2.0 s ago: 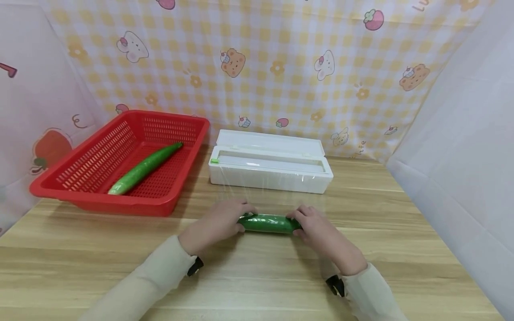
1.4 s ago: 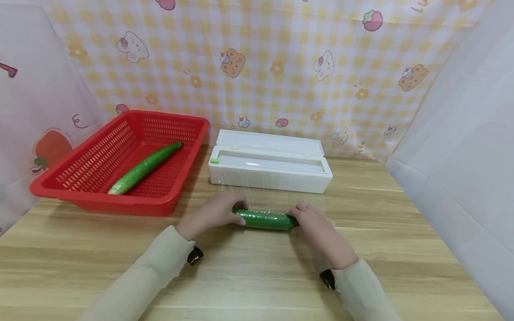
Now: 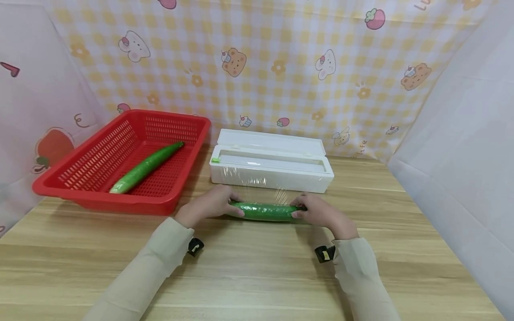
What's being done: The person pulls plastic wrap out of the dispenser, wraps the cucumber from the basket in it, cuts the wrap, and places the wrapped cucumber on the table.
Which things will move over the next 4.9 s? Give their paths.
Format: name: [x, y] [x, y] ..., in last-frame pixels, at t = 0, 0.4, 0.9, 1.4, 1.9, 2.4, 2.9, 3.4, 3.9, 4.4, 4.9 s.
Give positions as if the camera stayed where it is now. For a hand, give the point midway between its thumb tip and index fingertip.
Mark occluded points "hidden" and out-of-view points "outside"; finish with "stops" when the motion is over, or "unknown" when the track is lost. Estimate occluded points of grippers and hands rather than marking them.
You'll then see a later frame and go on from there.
green cucumber: [268, 212] [269, 210] [268, 210] [268, 209] [268, 206] [268, 206] [269, 206] [269, 203] [269, 202] stops
left hand: [241, 212] [239, 207] [241, 207] [241, 207] [239, 201] [228, 198] [255, 207] [254, 205] [253, 201] [251, 197] [249, 197]
right hand: [289, 212] [289, 209] [290, 208] [278, 211] [278, 207] [281, 203] [281, 204] [281, 200] stops

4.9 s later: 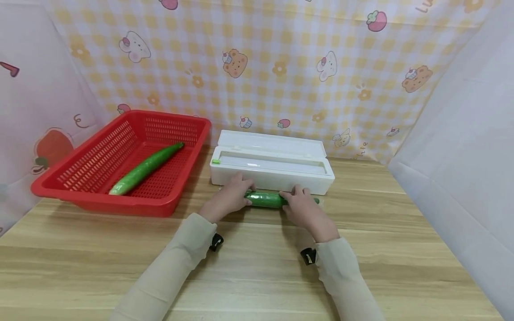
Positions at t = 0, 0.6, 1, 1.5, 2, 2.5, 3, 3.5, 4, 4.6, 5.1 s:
left hand: [250, 198] [226, 158] [214, 160] stops
right hand: [279, 200] [271, 199] [254, 200] [226, 182] [212, 172] [211, 170] [214, 173] [221, 173] [238, 173] [266, 176] [271, 176]

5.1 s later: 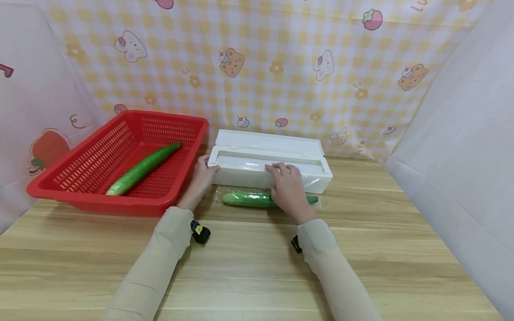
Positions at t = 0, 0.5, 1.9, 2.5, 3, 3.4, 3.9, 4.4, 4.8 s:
left hand: [209, 161] [209, 161] [209, 161] [209, 161] [209, 161] [209, 160] [211, 155] [255, 190] [255, 200]
right hand: [268, 175] [271, 175] [304, 178] [319, 179] [323, 179] [326, 180] [322, 180] [288, 195] [282, 201]

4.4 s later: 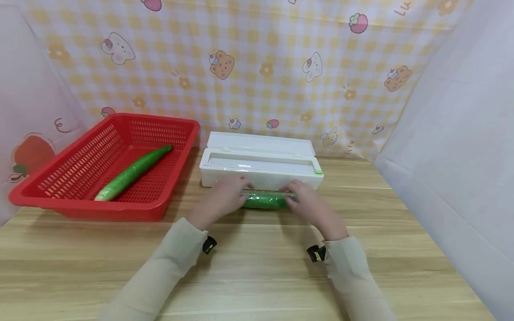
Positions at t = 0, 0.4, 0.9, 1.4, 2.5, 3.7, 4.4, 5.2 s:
green cucumber: [263, 202] [263, 202] [262, 209] [259, 220] [258, 222] [265, 210] [266, 209] [294, 189]
clear plastic wrap sheet: [263, 194] [263, 195] [262, 201] [260, 211] [258, 217] [265, 210] [266, 209] [294, 189]
left hand: [247, 191] [247, 201] [248, 208] [248, 219] [240, 214] [254, 210] [251, 211] [280, 199]
right hand: [281, 195] [275, 201] [274, 210] [275, 227] [275, 223] [274, 215] [276, 212] [314, 154]

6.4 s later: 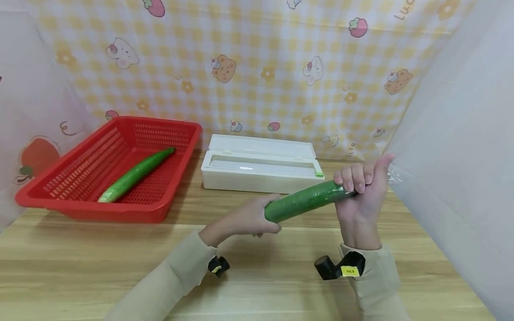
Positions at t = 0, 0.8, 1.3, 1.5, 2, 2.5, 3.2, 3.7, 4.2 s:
green cucumber: [307, 200] [305, 196] [302, 192] [297, 187] [275, 190] [271, 188] [266, 186] [266, 192] [269, 197]
clear plastic wrap sheet: [307, 200] [305, 196] [302, 192] [297, 187] [275, 190] [271, 188] [266, 186] [266, 192] [269, 197]
left hand: [282, 219] [270, 213] [266, 200] [256, 186] [232, 176] [238, 176] [243, 176] [261, 194] [263, 194]
right hand: [383, 170] [396, 177] [398, 177] [392, 176] [315, 174] [290, 198] [288, 198] [280, 200] [284, 206]

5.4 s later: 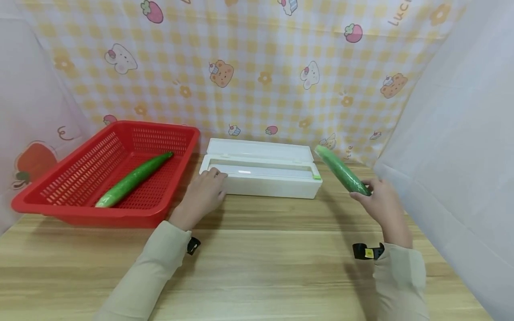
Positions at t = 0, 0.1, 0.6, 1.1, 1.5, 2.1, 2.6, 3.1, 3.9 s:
green cucumber: [348, 177] [351, 180] [352, 197] [348, 203] [350, 205] [347, 201] [347, 201] [341, 197] [341, 197]
clear plastic wrap sheet: [348, 177] [351, 180] [352, 197] [348, 203] [350, 205] [347, 201] [347, 201] [341, 197] [341, 197]
right hand: [354, 190] [356, 193] [355, 207] [351, 213] [358, 217] [357, 214] [355, 209] [326, 191] [276, 178]

